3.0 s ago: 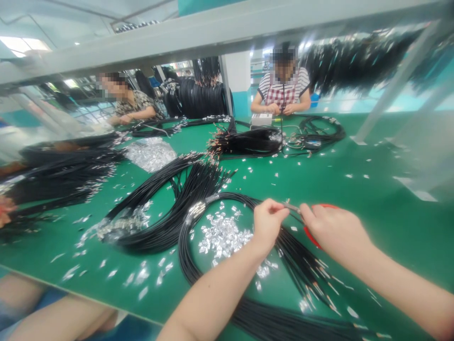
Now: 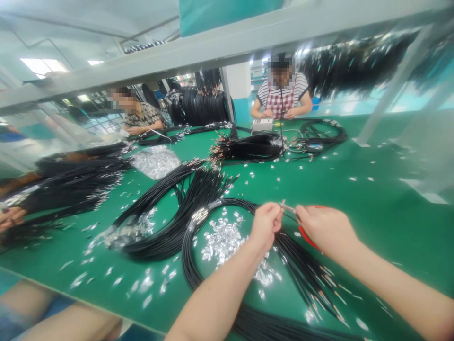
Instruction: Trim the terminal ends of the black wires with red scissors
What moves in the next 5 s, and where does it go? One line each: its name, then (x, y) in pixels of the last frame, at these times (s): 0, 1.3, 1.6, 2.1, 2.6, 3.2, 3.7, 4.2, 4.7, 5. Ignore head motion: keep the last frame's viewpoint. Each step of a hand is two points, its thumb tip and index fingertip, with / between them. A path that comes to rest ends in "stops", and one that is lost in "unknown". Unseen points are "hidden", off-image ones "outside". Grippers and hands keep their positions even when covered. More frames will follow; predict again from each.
red-handled scissors: (304, 221) (376, 237) (365, 239) (359, 237) (333, 217) (368, 240) (369, 244) (371, 242) (374, 240) (309, 221)
black wire with stripped end: (273, 210) (333, 244) hidden hidden hidden (319, 235) (318, 211) (270, 200) stops
black wire with stripped end: hidden hidden (312, 234) (298, 216) (300, 218) (309, 239) (303, 210) (274, 205) stops
black wire with stripped end: hidden hidden hidden hidden hidden hidden hidden (316, 248) (301, 217) (282, 220)
left hand: (284, 205)/(281, 212) (328, 248)/(328, 254) (323, 238)/(325, 239) (311, 218)/(309, 225) (311, 220)/(310, 224) (319, 254)/(314, 237) (316, 230)/(316, 216) (328, 255)/(324, 254) (310, 223)/(311, 223) (293, 222)/(290, 222)
right hand: (307, 215)/(308, 222) (364, 228)/(363, 219) (355, 232)/(353, 222) (341, 227)/(340, 218) (316, 207)/(318, 204) (348, 228)/(351, 223) (352, 235)/(352, 227) (354, 232)/(354, 225) (352, 230)/(357, 224) (299, 214)/(301, 203)

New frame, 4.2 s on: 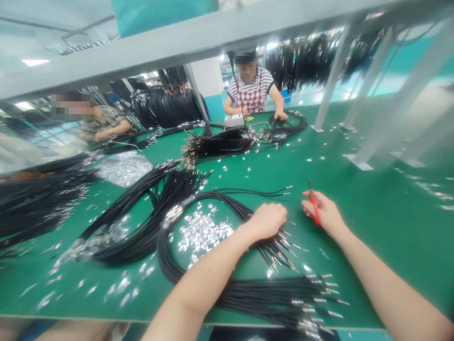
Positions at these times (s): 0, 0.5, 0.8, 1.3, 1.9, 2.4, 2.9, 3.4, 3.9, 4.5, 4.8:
red-handled scissors: (314, 206) (314, 203) (261, 196) (258, 190) (258, 193) (258, 194) (255, 193) (259, 203) (259, 204) (262, 193) (261, 196)
black wire with stripped end: (277, 220) (259, 195) (242, 201) (243, 199) (241, 197) (243, 196) (240, 196) (233, 191) (235, 192) (237, 192) (239, 195)
left hand: (285, 223)/(283, 223) (265, 198)/(267, 199) (249, 199)/(250, 201) (250, 197)/(251, 203) (249, 196)/(247, 202) (250, 197)/(247, 200) (246, 194)/(246, 200) (238, 188)/(239, 195) (239, 189)/(240, 195) (241, 191)/(243, 198) (245, 194)/(245, 201)
right hand: (301, 200)/(304, 195) (299, 198)/(304, 194) (251, 192)/(256, 184) (246, 189)/(250, 183) (246, 191)/(250, 184) (247, 190)/(252, 184) (246, 189)/(251, 185) (246, 204)/(247, 194) (246, 203)/(247, 195) (246, 189)/(249, 182) (244, 191)/(249, 185)

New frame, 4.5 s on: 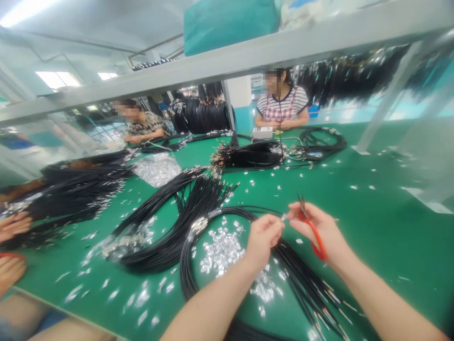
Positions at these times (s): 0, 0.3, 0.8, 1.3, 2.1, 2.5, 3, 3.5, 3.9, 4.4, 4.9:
red-handled scissors: (311, 228) (309, 232) (307, 234) (306, 235) (296, 241) (296, 240) (299, 231) (303, 236) (305, 239) (310, 235) (305, 232)
black wire with stripped end: (277, 221) (279, 224) (281, 229) (280, 228) (273, 221) (274, 220) (274, 222) (276, 224) (276, 224) (267, 222) (262, 212)
left hand: (284, 221)/(282, 228) (287, 225)/(284, 232) (291, 234)/(285, 241) (289, 232)/(282, 233) (280, 223)/(273, 225) (281, 219)/(279, 222) (282, 219)/(281, 224) (284, 221)/(282, 227) (285, 223)/(283, 229) (284, 221)/(270, 218) (269, 209)/(270, 214)
right hand: (290, 220)/(291, 211) (288, 222)/(291, 213) (286, 224)/(290, 221) (287, 222)/(291, 216) (276, 231)/(281, 222) (279, 226)/(284, 222) (292, 222)/(299, 224) (297, 227)/(305, 233) (297, 231)/(306, 236) (297, 224)/(301, 223) (296, 223)/(295, 222)

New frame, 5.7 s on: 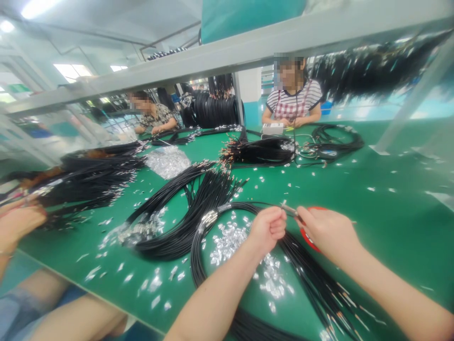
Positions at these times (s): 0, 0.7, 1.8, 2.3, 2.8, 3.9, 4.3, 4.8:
red-handled scissors: (306, 224) (319, 228) (317, 230) (317, 226) (314, 228) (345, 247) (358, 255) (350, 253)
black wire with stripped end: (279, 214) (285, 212) (285, 217) (284, 215) (283, 216) (307, 236) (312, 230) (309, 230)
left hand: (285, 212)/(282, 218) (292, 212)/(292, 215) (295, 219)/(292, 221) (295, 217)/(289, 221) (293, 220)/(289, 223) (313, 235)/(311, 243) (328, 238)/(320, 240) (332, 237)/(317, 238)
right hand: (302, 214)/(308, 222) (311, 218)/(318, 223) (320, 220)/(320, 227) (311, 220)/(318, 223) (313, 220)/(319, 229) unknown

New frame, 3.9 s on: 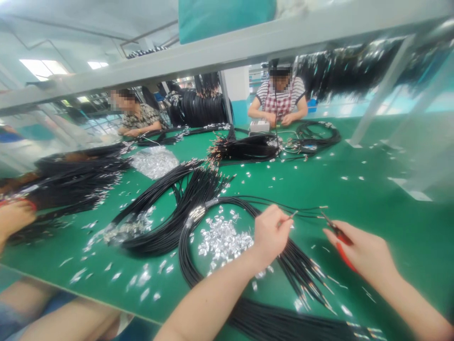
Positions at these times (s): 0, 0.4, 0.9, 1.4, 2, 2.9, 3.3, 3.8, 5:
red-handled scissors: (316, 228) (326, 233) (321, 232) (321, 234) (344, 245) (361, 238) (357, 240) (305, 210) (292, 209)
black wire with stripped end: (285, 221) (296, 216) (293, 215) (294, 216) (295, 206) (257, 202) stops
black wire with stripped end: hidden hidden hidden hidden hidden (309, 246) (308, 246) (276, 210) (272, 209)
left hand: (289, 219)/(287, 226) (302, 221)/(295, 223) (305, 220)/(293, 222) (303, 221)/(294, 223) (300, 207)/(299, 213) (312, 246)/(314, 246) (312, 245)/(312, 251) (284, 212)/(280, 213) (280, 209)/(278, 214)

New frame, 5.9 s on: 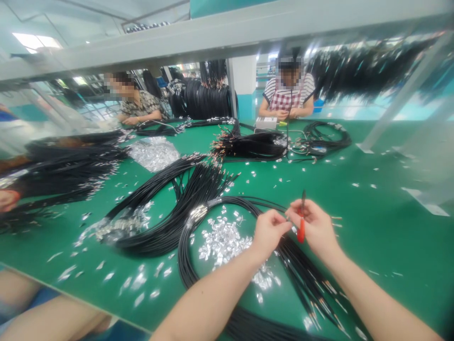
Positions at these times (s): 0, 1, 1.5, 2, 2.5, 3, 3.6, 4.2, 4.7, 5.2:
red-handled scissors: (302, 220) (299, 228) (299, 228) (313, 220) (310, 222) stops
black wire with stripped end: (282, 221) (276, 211) (276, 211) (283, 215) (285, 218) stops
left hand: (292, 223)/(284, 225) (283, 210)/(280, 213) (283, 212)/(279, 215) (291, 216)/(287, 218) (292, 220)/(288, 222) (292, 221)/(288, 224) (294, 223)/(291, 225) (295, 221)/(287, 221) (288, 221)/(291, 225) (294, 224)/(292, 225)
right hand: (289, 212)/(293, 207) (284, 226)/(288, 217) (286, 225)/(288, 217) (295, 212)/(297, 202) (292, 214)/(300, 209) (293, 215)/(300, 211) (294, 217)/(302, 214) (293, 216)/(300, 210) (292, 214)/(298, 209) (294, 218)/(299, 213)

